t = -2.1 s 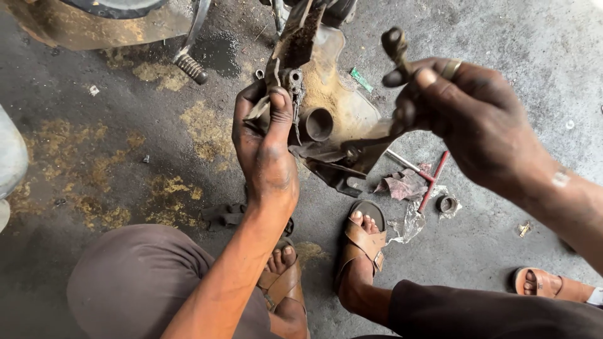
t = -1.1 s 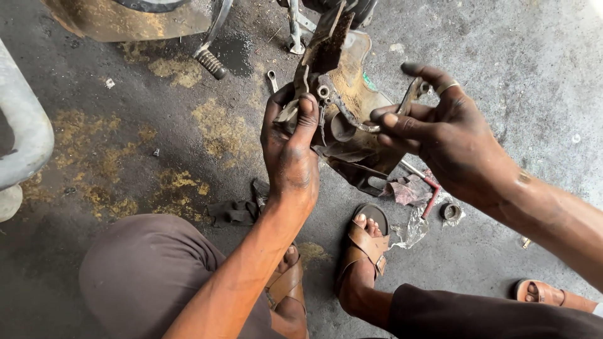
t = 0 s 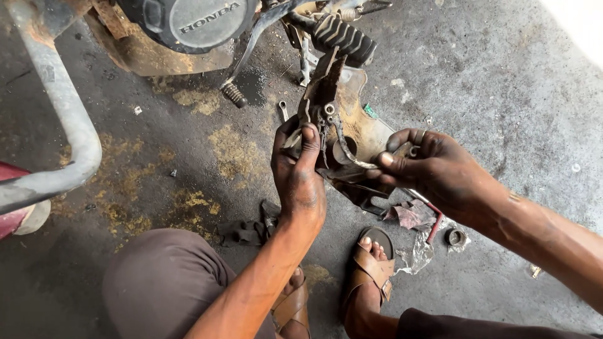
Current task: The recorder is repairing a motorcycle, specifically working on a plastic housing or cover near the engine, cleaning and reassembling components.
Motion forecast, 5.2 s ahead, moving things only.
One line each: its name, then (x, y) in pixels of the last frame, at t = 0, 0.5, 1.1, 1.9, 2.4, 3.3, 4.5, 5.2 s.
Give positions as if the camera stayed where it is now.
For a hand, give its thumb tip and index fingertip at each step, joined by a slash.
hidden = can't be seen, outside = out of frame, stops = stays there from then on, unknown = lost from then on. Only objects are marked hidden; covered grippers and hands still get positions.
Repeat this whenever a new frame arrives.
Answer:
dusty plastic sprocket cover: (349, 132) (351, 132) (359, 132) (350, 134) (350, 130) (356, 129) (360, 123) (360, 123)
curved metal chain guide: (364, 166) (358, 170) (361, 180) (409, 129) (408, 136) (366, 159) (347, 148) (349, 153)
left hand: (311, 129)/(309, 120) (314, 130)/(311, 118) (349, 150)/(329, 125) (311, 125)/(311, 119) (316, 128)/(312, 119) (335, 146)/(318, 130) (342, 148)/(324, 128) (346, 156)/(331, 129)
right hand: (391, 161)/(386, 152) (388, 168)/(383, 164) (379, 190)/(362, 178) (420, 152)/(410, 145) (412, 149)/(410, 119) (382, 169)/(378, 180) (360, 163)/(355, 144) (368, 149)/(367, 135)

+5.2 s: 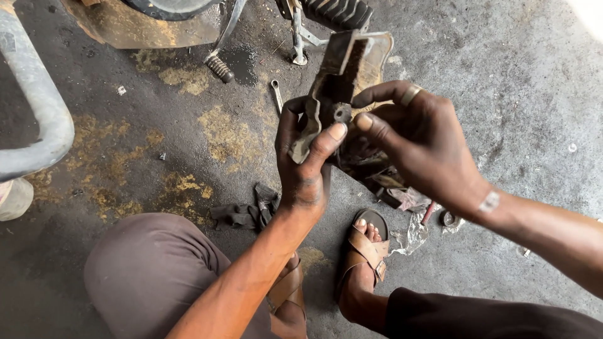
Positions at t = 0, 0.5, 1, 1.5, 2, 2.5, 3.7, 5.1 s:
dusty plastic sprocket cover: (352, 99) (364, 106) (348, 114) (344, 117) (346, 119) (339, 117) (340, 108) (354, 116)
curved metal chain guide: (341, 132) (350, 166) (332, 165) (330, 170) (332, 175) (324, 169) (323, 168) (335, 173)
left hand: (338, 135)/(322, 107) (344, 141)/(329, 113) (317, 125)/(308, 108) (311, 120)/(305, 102) (309, 118)/(307, 98) (303, 115)/(298, 98) (290, 106)/(296, 85) (326, 119)/(315, 100)
right hand: (361, 127)/(360, 113) (356, 125)/(364, 139) (374, 155)/(361, 149) (373, 166)/(361, 166) (376, 173)/(365, 172) (370, 158)/(363, 160) (392, 163)/(379, 156) (387, 179)/(373, 159)

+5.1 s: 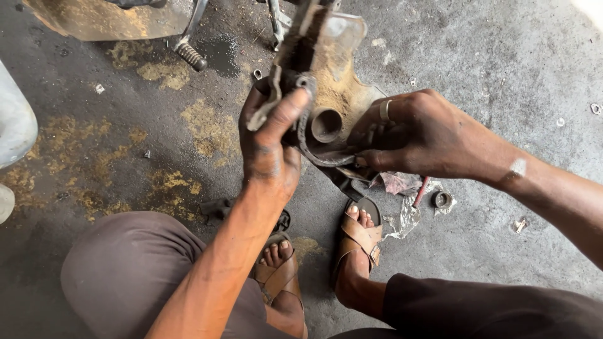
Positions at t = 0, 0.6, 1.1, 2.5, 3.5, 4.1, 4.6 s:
dusty plastic sprocket cover: (330, 99) (349, 96) (352, 101) (315, 113) (355, 136) (341, 86) (344, 89)
curved metal chain guide: (316, 159) (335, 174) (337, 176) (299, 155) hidden (306, 75) (301, 102)
left hand: (300, 103)/(291, 85) (334, 130)/(319, 98) (349, 138)/(325, 101) (275, 98)/(278, 90) (350, 127)/(296, 77) (360, 142)/(376, 131) (372, 187)/(388, 170)
right hand: (369, 161)/(354, 142) (357, 128)/(356, 127) (365, 127)/(374, 134) (360, 188)/(351, 154) (384, 152)/(385, 119) (412, 155)/(422, 130) (429, 184)/(432, 163)

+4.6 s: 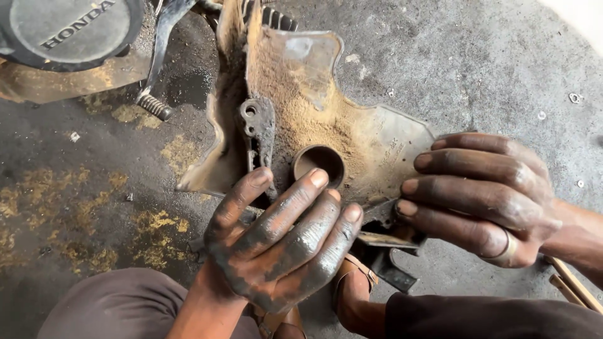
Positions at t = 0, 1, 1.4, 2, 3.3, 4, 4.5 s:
dusty plastic sprocket cover: (306, 137) (305, 148) (303, 152) (331, 100) (324, 120) (307, 195) (293, 189)
curved metal chain guide: (264, 155) (263, 164) (263, 164) (315, 127) (299, 169) (292, 187) (291, 171)
left hand: (346, 237)/(359, 219) (356, 247)/(358, 242) (347, 247)/(357, 238) (329, 183)/(267, 128) (325, 183)/(304, 156) (301, 212)/(286, 197) (278, 202)/(266, 181)
right hand: (405, 224)/(403, 206) (387, 236)/(394, 225) (389, 241)/(386, 224) (371, 163)/(376, 149) (344, 186)/(344, 181) (327, 181)/(330, 174) (310, 178)/(304, 165)

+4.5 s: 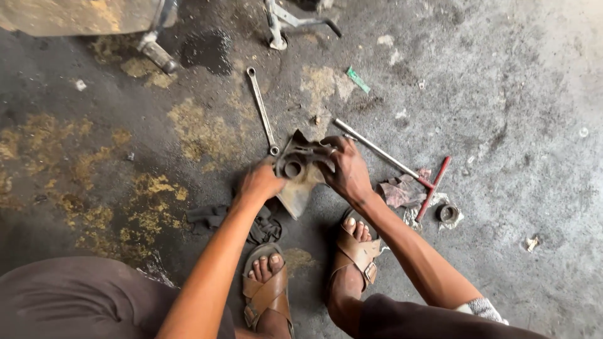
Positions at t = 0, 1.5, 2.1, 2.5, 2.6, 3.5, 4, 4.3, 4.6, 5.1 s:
dusty plastic sprocket cover: (299, 173) (312, 174) (314, 173) (312, 173) (312, 173) (310, 175) (310, 175) (312, 173) (311, 173) (308, 177)
curved metal chain guide: (300, 154) (310, 154) (311, 152) (311, 151) (310, 151) (308, 155) (310, 153) (312, 151) (311, 153) (306, 153)
red-handled T socket wrench: (388, 157) (424, 169) (440, 231) (376, 182) (364, 183) (360, 185) (359, 180) (359, 180) (357, 181) (360, 186)
dirty pink rag: (402, 191) (391, 185) (385, 184) (388, 174) stops
left hand: (281, 185)/(272, 162) (296, 155)/(306, 145) (300, 155)/(306, 145) (299, 153)/(304, 145) (299, 153)/(303, 144) (299, 154)/(304, 146) (298, 156)/(304, 147) (303, 161)/(304, 150) (304, 159)/(304, 149) (300, 157)/(301, 141)
right hand: (318, 165)/(313, 150) (430, 154)/(426, 151) (431, 223)/(424, 224) (383, 190)/(381, 180) (372, 188)/(371, 178) (366, 189)/(362, 181) (365, 191)/(360, 179) (365, 193)/(361, 181) (363, 193)/(360, 181) (370, 191)/(366, 179)

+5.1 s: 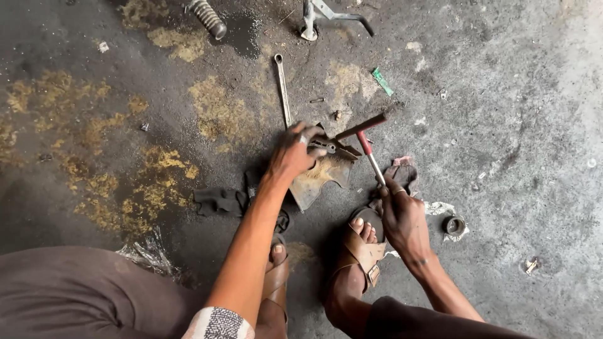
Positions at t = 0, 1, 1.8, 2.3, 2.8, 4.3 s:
curved metal chain guide: (322, 146) (304, 147) (303, 148) (303, 147) (303, 148) (294, 154)
red-handled T socket wrench: (383, 181) (348, 203) (349, 204) (346, 206) (346, 208) (418, 185)
left hand: (316, 149)/(319, 133) (284, 151)/(285, 152) (282, 148)/(282, 145) (283, 148)/(281, 144) (284, 150)/(282, 144) (293, 165)/(277, 162)
right hand: (388, 188)/(384, 178) (353, 215)/(348, 200) (355, 215)/(350, 201) (352, 218)/(346, 204) (351, 221)/(344, 204) (323, 210)/(291, 181)

